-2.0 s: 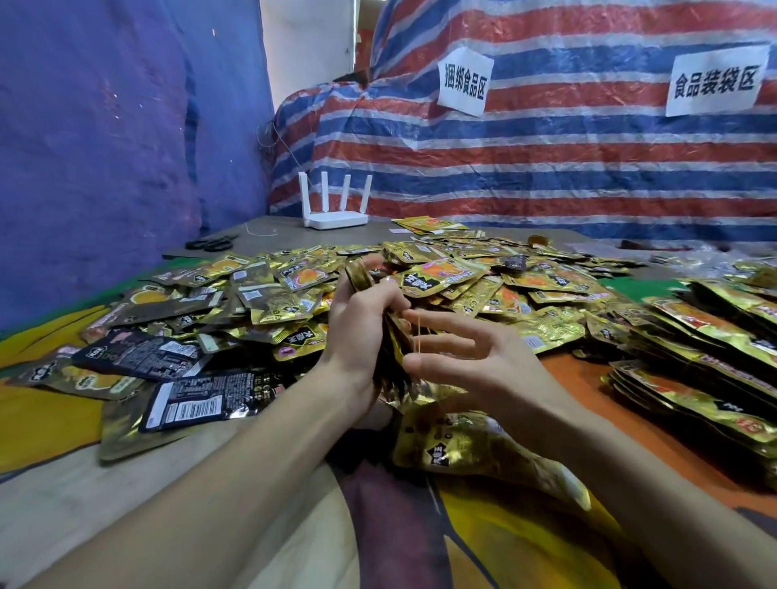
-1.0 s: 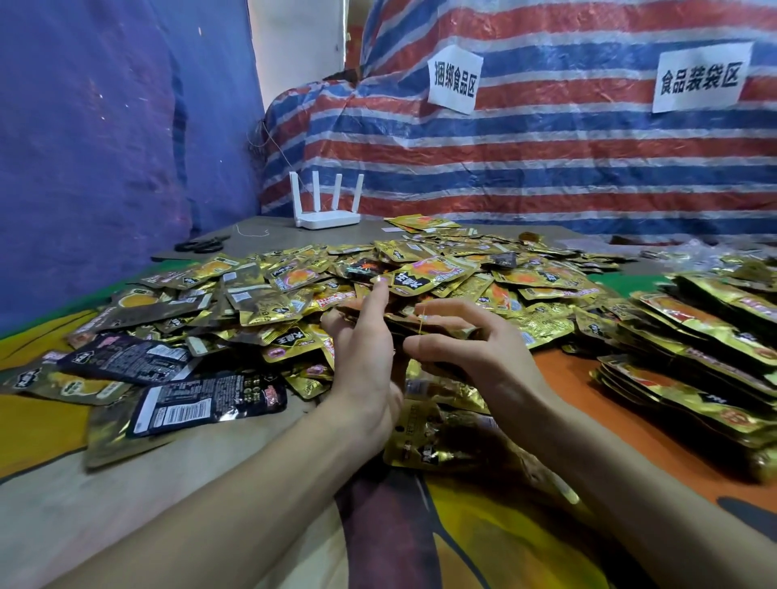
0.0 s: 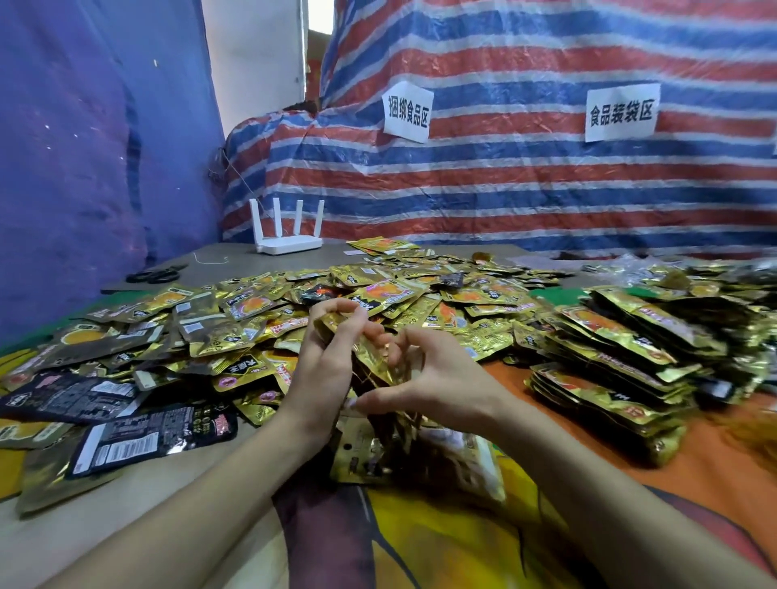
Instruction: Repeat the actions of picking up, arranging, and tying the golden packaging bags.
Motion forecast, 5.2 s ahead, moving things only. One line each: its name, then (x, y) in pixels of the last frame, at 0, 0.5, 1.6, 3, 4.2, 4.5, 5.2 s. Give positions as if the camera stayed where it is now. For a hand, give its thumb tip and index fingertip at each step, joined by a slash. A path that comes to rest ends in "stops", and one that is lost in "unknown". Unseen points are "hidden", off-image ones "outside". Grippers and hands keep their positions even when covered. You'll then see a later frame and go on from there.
bundle of golden snack packets: (370, 364) (609, 254) (672, 310) hidden hidden hidden hidden
left hand: (369, 308)/(367, 304) (452, 365)/(448, 334) (555, 337)/(568, 341) (343, 372)/(312, 315) (313, 281)/(319, 277) (310, 271)/(325, 275) (297, 264)/(311, 252)
right hand: (358, 410)/(395, 369) (583, 274)/(610, 237) (651, 292)/(660, 302) (371, 346)/(372, 294) (390, 293)/(409, 320) (388, 264)/(388, 291) (332, 296)/(336, 287)

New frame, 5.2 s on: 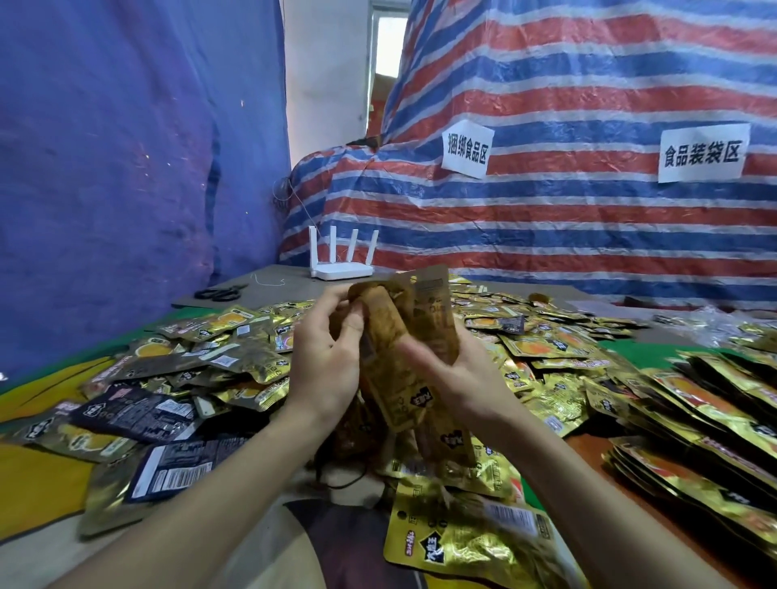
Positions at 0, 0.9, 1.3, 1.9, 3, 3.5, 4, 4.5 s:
bundle of golden snack packets: (407, 358) (418, 371) (437, 390) (425, 386) (419, 360) (436, 384) (441, 401) (413, 394)
left hand: (359, 303)/(375, 294) (412, 376)/(403, 349) (333, 324)/(321, 316) (402, 367)/(416, 358) (445, 334)/(428, 339) (476, 423)/(438, 357) (459, 449)/(447, 368) (467, 416)/(442, 380)
right hand: (394, 342)/(397, 331) (409, 373)/(409, 363) (423, 388)/(409, 368) (428, 386)/(413, 363) (441, 330)/(392, 367) (455, 367)/(405, 359) (444, 358)/(412, 364) (416, 391)/(423, 385)

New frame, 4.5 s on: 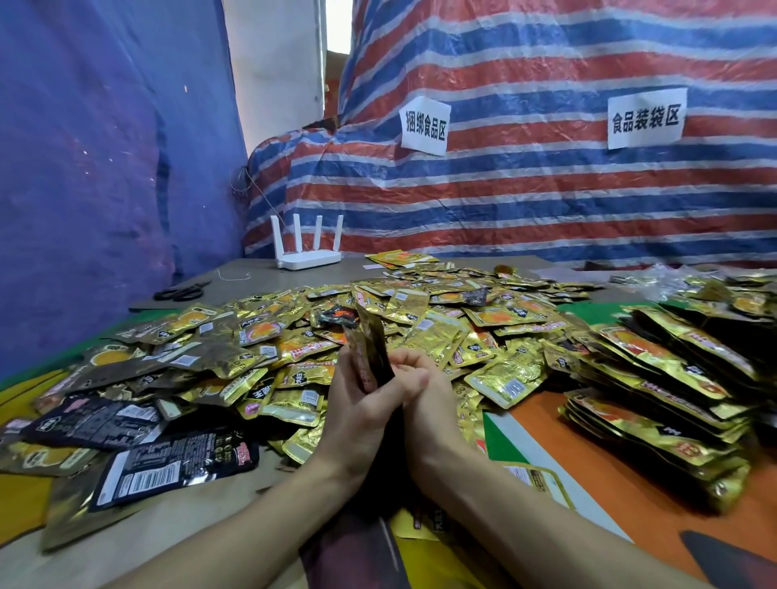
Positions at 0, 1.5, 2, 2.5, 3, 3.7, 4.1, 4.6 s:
bundle of golden snack packets: (376, 370) (578, 399) (518, 393) (496, 389) (496, 388) (431, 382) (408, 384) (399, 391)
thin orange rubber band: hidden hidden hidden hidden outside (475, 349) (432, 364) (431, 373)
left hand: (427, 385)/(404, 354) (627, 448)/(610, 368) (562, 430)/(551, 372) (539, 428)/(529, 371) (541, 423)/(530, 368) (458, 392)/(473, 396) (433, 399)/(430, 396) (424, 387)/(454, 374)
right hand: (381, 368)/(386, 361) outside outside outside outside (476, 336)/(479, 339) (435, 372)/(434, 374) (441, 371)/(443, 379)

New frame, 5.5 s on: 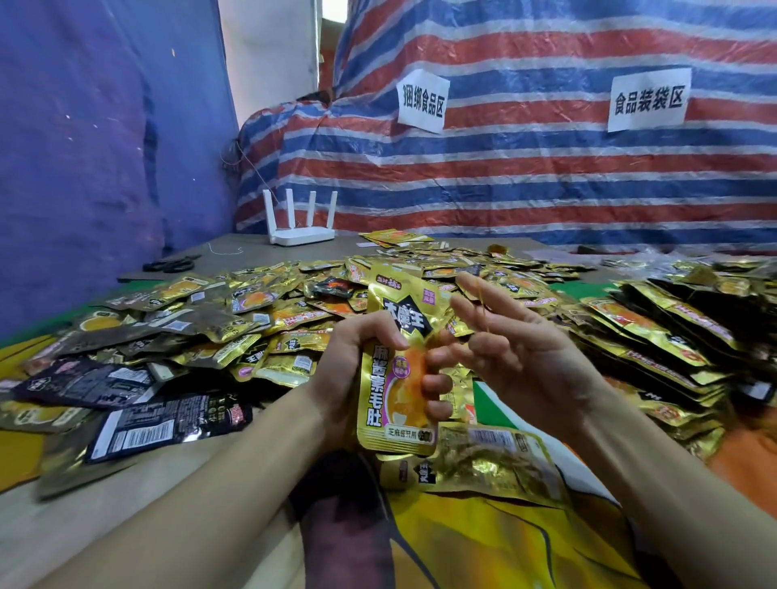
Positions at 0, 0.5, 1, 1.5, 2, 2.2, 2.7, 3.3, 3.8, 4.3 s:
bundle of golden snack packets: (401, 362) (357, 337) (337, 329) (372, 338) (391, 355) (412, 354) (534, 341) (554, 412) (559, 391) (559, 391)
thin orange rubber band: (482, 310) (416, 346) (387, 353) (408, 343) hidden hidden hidden hidden hidden hidden
left hand: (417, 348)/(454, 346) (385, 315)/(383, 306) (352, 286)/(337, 287) (396, 318)/(425, 328) (396, 308)/(416, 315) (433, 315)/(421, 318) (480, 329)/(463, 320) (472, 369)/(465, 352) (380, 361)/(356, 290) (351, 361)/(334, 322)
right hand: (471, 314)/(455, 279) (404, 373)/(400, 330) (372, 387)/(368, 339) (396, 372)/(393, 339) (381, 394)/(389, 329) (388, 411)/(385, 316) (470, 375)/(486, 330) (501, 413)/(556, 383) (421, 302)/(451, 329) (370, 359)/(399, 305)

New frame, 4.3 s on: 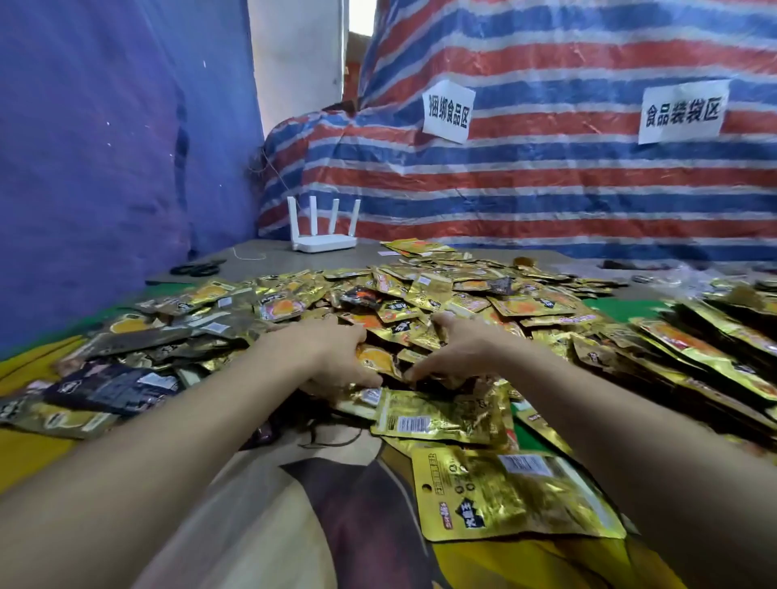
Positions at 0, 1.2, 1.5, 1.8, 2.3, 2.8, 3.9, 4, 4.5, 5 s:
bundle of golden snack packets: hidden (375, 264) (369, 291) (376, 311) (454, 336) (459, 345) (395, 310) (389, 308) (403, 329) (387, 342)
left hand: (381, 376)/(361, 333) (373, 270)/(377, 262) (368, 266)/(368, 265) (366, 282)/(371, 275) (383, 286)/(379, 266) (476, 409)/(455, 316) (410, 317)/(390, 259) (403, 313)/(379, 258) (418, 314)/(373, 277) (407, 304)/(363, 285)
right hand: (400, 374)/(429, 318) (469, 290)/(486, 325) (476, 280)/(478, 295) (470, 293)/(473, 302) (468, 287)/(474, 298) (463, 328)/(459, 324) (415, 296)/(396, 319) (396, 317)/(380, 314) (413, 389)/(397, 336) (415, 361)/(399, 336)

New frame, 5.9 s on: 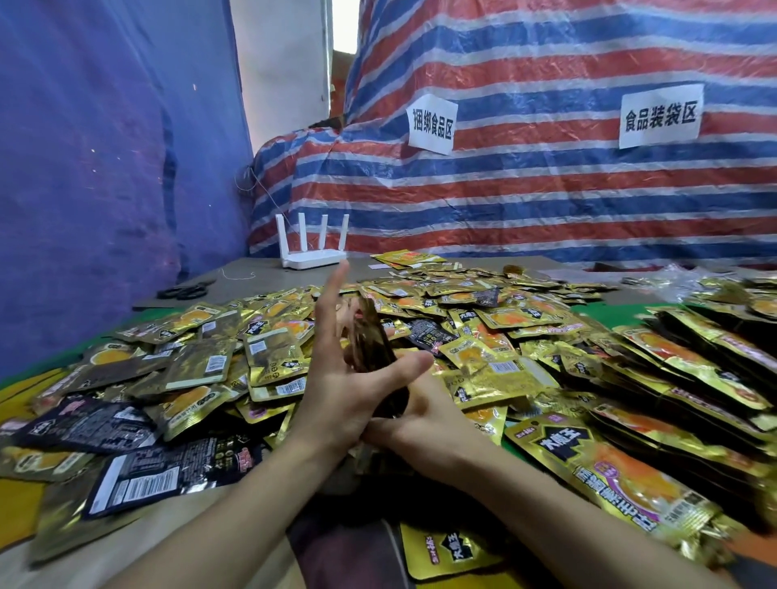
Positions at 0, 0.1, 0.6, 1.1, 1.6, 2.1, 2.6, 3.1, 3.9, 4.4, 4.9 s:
bundle of golden snack packets: (374, 358) (375, 363) (378, 386) (412, 370) (540, 398) (498, 402) (499, 416) (395, 401) (383, 416) (366, 389) (372, 368)
thin orange rubber band: hidden hidden hidden hidden hidden hidden (762, 392) (441, 352) (490, 336) (438, 379) (405, 373)
left hand: (433, 368)/(366, 264) (440, 381)/(399, 288) (407, 386)/(408, 322) (435, 375)/(451, 291) (558, 411)/(638, 315) (521, 404)/(558, 310) (525, 411)/(552, 313) (426, 395)/(432, 380) (420, 417)/(438, 392) (389, 367)/(383, 337) (390, 340)/(350, 287)
right hand: (355, 425)/(354, 369) (356, 430)/(360, 366) (354, 472)/(367, 357) (547, 407)/(543, 412) outside outside (751, 381)/(761, 411) (448, 340)/(446, 358) (488, 346)/(461, 323) (441, 403)/(422, 351) (382, 406)/(391, 356)

